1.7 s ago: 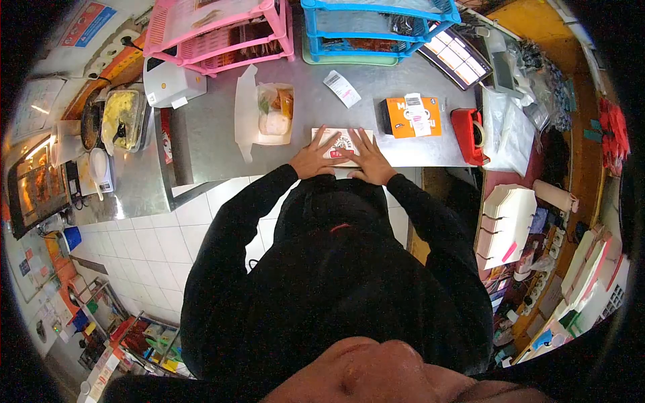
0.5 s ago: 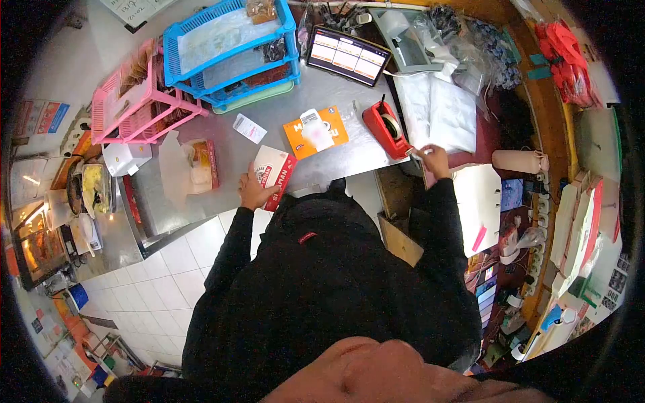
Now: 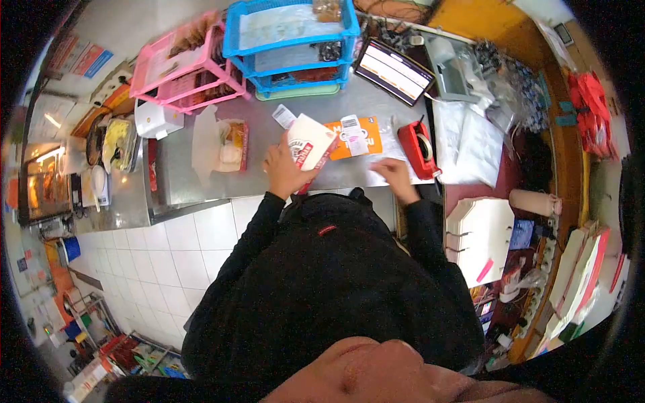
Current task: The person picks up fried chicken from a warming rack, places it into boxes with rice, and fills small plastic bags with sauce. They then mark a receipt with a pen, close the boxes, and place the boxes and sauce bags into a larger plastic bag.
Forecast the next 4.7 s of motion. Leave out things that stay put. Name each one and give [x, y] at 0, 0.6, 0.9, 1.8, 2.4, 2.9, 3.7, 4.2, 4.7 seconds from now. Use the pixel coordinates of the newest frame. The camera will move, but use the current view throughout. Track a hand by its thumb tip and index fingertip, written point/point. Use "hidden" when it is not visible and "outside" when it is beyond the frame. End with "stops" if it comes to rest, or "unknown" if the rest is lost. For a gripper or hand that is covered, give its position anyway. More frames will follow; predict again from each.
white and red takeaway box: [310, 149] [304, 160] [291, 161] [283, 176] stops
white and red takeaway box: [230, 146] [230, 146] [230, 146] [228, 147] [268, 161] [272, 161] [267, 165] [271, 163] [259, 162]
left hand: [316, 171]/[286, 131] [288, 171]/[285, 152] [259, 172]/[272, 161] [229, 168]/[217, 162] [245, 177]/[242, 165] [246, 172]/[233, 165] [231, 166]/[240, 171] [250, 166]/[247, 167] [261, 184]/[268, 165]
right hand: [373, 167]/[373, 170] [301, 165]/[317, 168] [297, 163]/[305, 167] [233, 126]/[233, 123] [287, 141]/[294, 146] [288, 149]/[289, 135] [286, 146]/[292, 150] [282, 145]/[294, 143] [277, 175]/[251, 156]

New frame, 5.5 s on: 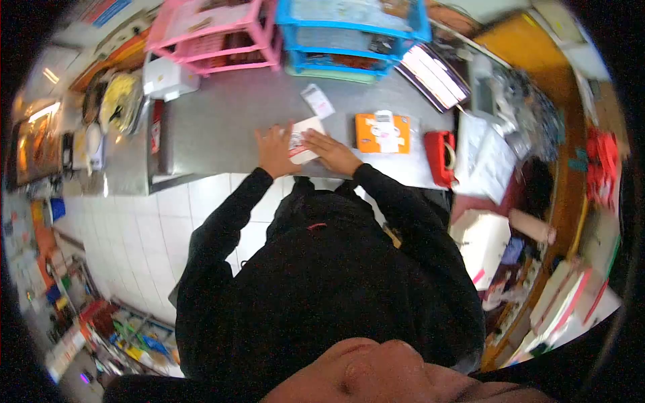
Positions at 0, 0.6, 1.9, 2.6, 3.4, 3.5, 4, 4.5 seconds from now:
white paper receipt: [317, 101] [317, 101] hidden [318, 101] [304, 139] stops
left hand: [300, 167]/[289, 123] [295, 166]/[298, 120] [308, 151]/[288, 117] [298, 170]/[292, 121] [303, 160]/[296, 137] stops
right hand: [319, 158]/[307, 142] [458, 166]/[457, 171] [326, 144]/[337, 155] [321, 99]/[329, 93] [450, 149]/[454, 145] [459, 163]/[460, 162] [451, 192]/[450, 197] [319, 162]/[324, 159]

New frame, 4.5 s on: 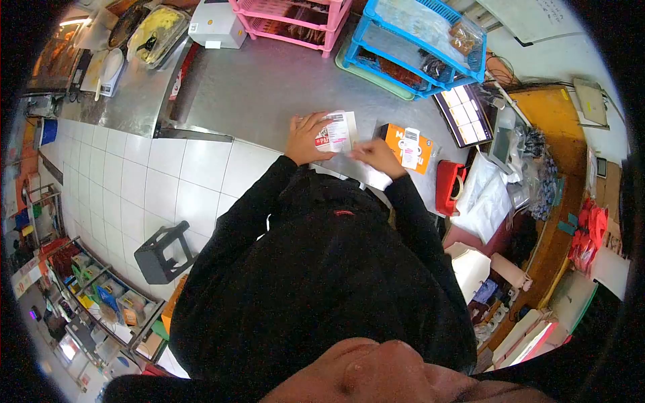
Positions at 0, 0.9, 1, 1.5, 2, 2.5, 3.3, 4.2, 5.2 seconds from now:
white and red takeaway box: [326, 133] [327, 133] [324, 132] [346, 120] stops
white paper receipt: [338, 132] [352, 124] stops
large clear plastic bag: [489, 207] [489, 207] [489, 207] [489, 207] [491, 209] [515, 221] [485, 258] [449, 266] [455, 297]
small plastic pouch of yellow food: hidden hidden hidden hidden hidden hidden [442, 334] [442, 334] [462, 324]
left hand: [332, 154]/[331, 122] [323, 132]/[299, 112] [315, 132]/[297, 121] [353, 100]/[326, 84] [373, 136]/[349, 121] [431, 143]/[424, 125] [484, 268]/[497, 239] [465, 248]/[469, 240] [463, 312]/[471, 304]
right hand: [351, 156]/[354, 155] [377, 156]/[376, 157] [397, 167]/[393, 170] [489, 204]/[490, 204] [491, 199]/[494, 201] [532, 216]/[527, 213] [497, 302]/[496, 298] [472, 313]/[470, 313] [461, 339]/[465, 337]

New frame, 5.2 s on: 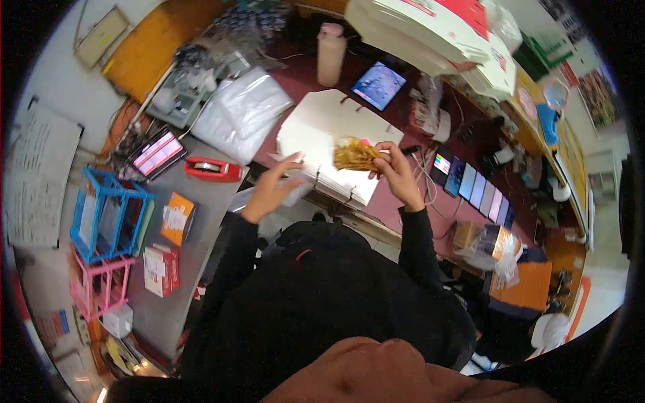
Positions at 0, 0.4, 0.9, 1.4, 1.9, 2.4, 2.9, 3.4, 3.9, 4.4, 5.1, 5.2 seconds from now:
large clear plastic bag: [277, 193] [290, 222] [254, 230] [246, 229] [180, 234] [140, 259] [133, 267] [123, 279] [112, 300] [101, 311] stops
small plastic pouch of yellow food: [358, 155] [288, 178] [262, 191] [255, 192] [235, 213] [242, 340] [225, 359] [204, 352] [173, 348] [150, 343] [136, 356] [137, 352]
left hand: [297, 179]/[294, 160] [284, 196]/[281, 182] [255, 210]/[241, 204] [244, 209]/[243, 201] [215, 230]/[206, 213] [189, 323]/[169, 321] [176, 324]/[165, 330] [160, 321]/[148, 328] [141, 339]/[127, 343] [130, 347]/[117, 350] [118, 342]/[105, 346] [121, 341]/[107, 343]
right hand: [376, 161]/[376, 152] [302, 190]/[297, 179] [274, 206]/[273, 201] [259, 200]/[254, 197] [227, 219]/[213, 221] [205, 326]/[178, 312] [189, 337]/[177, 331] [165, 331]/[150, 326] [144, 347]/[137, 345] [130, 350]/[122, 348] [117, 345]/[109, 342] [117, 343]/[109, 340]

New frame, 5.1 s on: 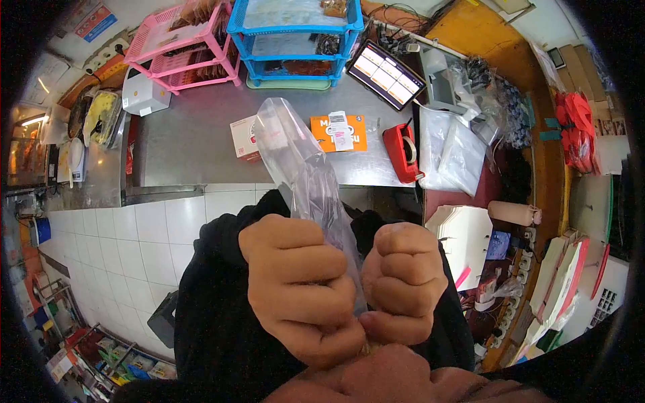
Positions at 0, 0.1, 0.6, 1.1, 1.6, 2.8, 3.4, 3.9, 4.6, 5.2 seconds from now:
large clear plastic bag: [302, 176] [301, 174] [295, 155] [342, 196] [340, 206] [311, 206] [358, 197] [403, 166] [397, 182] [400, 190]
small plastic pouch of yellow food: [369, 349] [372, 342] [370, 310] [355, 131] [356, 147] hidden hidden hidden hidden hidden
left hand: [353, 311]/[357, 325] [346, 303]/[351, 311] [354, 262]/[355, 268] [332, 147]/[335, 159] [339, 158]/[340, 160] [289, 205]/[287, 205] [361, 185]/[361, 182] [420, 175]/[418, 171] [410, 183]/[409, 176] [366, 181]/[369, 173]
right hand: [346, 315]/[364, 317] [343, 306]/[362, 309] [359, 254]/[370, 246] [376, 150]/[369, 169] [379, 161]/[373, 173] [406, 186]/[401, 187] [373, 246]/[363, 240] [418, 191]/[421, 191] [424, 198]/[428, 202] [442, 207]/[445, 207]

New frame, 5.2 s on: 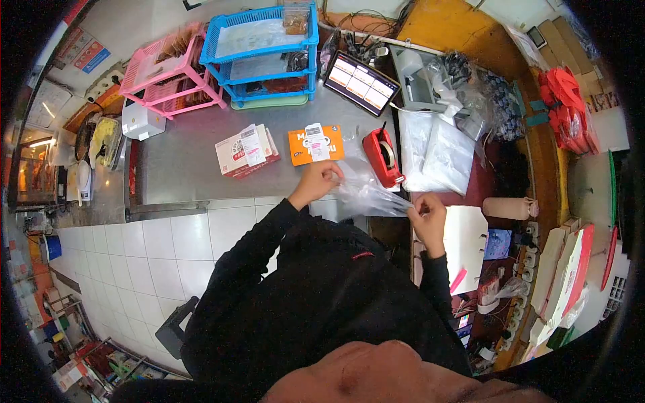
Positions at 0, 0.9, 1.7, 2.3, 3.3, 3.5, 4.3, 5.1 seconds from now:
large clear plastic bag: [368, 193] [346, 184] [356, 174] [360, 184] [284, 208] [289, 202] [342, 173] [347, 158]
orange takeaway box with receipt: [315, 144] [315, 144] [315, 144] [315, 144] [315, 144] [314, 131] [320, 108] [320, 108]
left hand: [336, 187]/[338, 179] [332, 153]/[334, 155] [317, 143]/[323, 142] [342, 154]/[337, 150] [250, 233]/[249, 206] [260, 231]/[256, 199] [321, 191]/[308, 160] [328, 176]/[318, 145]
right hand: [413, 206]/[417, 207] [357, 224]/[368, 224] [409, 187]/[404, 196] [402, 190]/[406, 170] [314, 187]/[308, 177] [302, 163]/[303, 148] [457, 95]/[457, 87] [455, 98]/[460, 97]

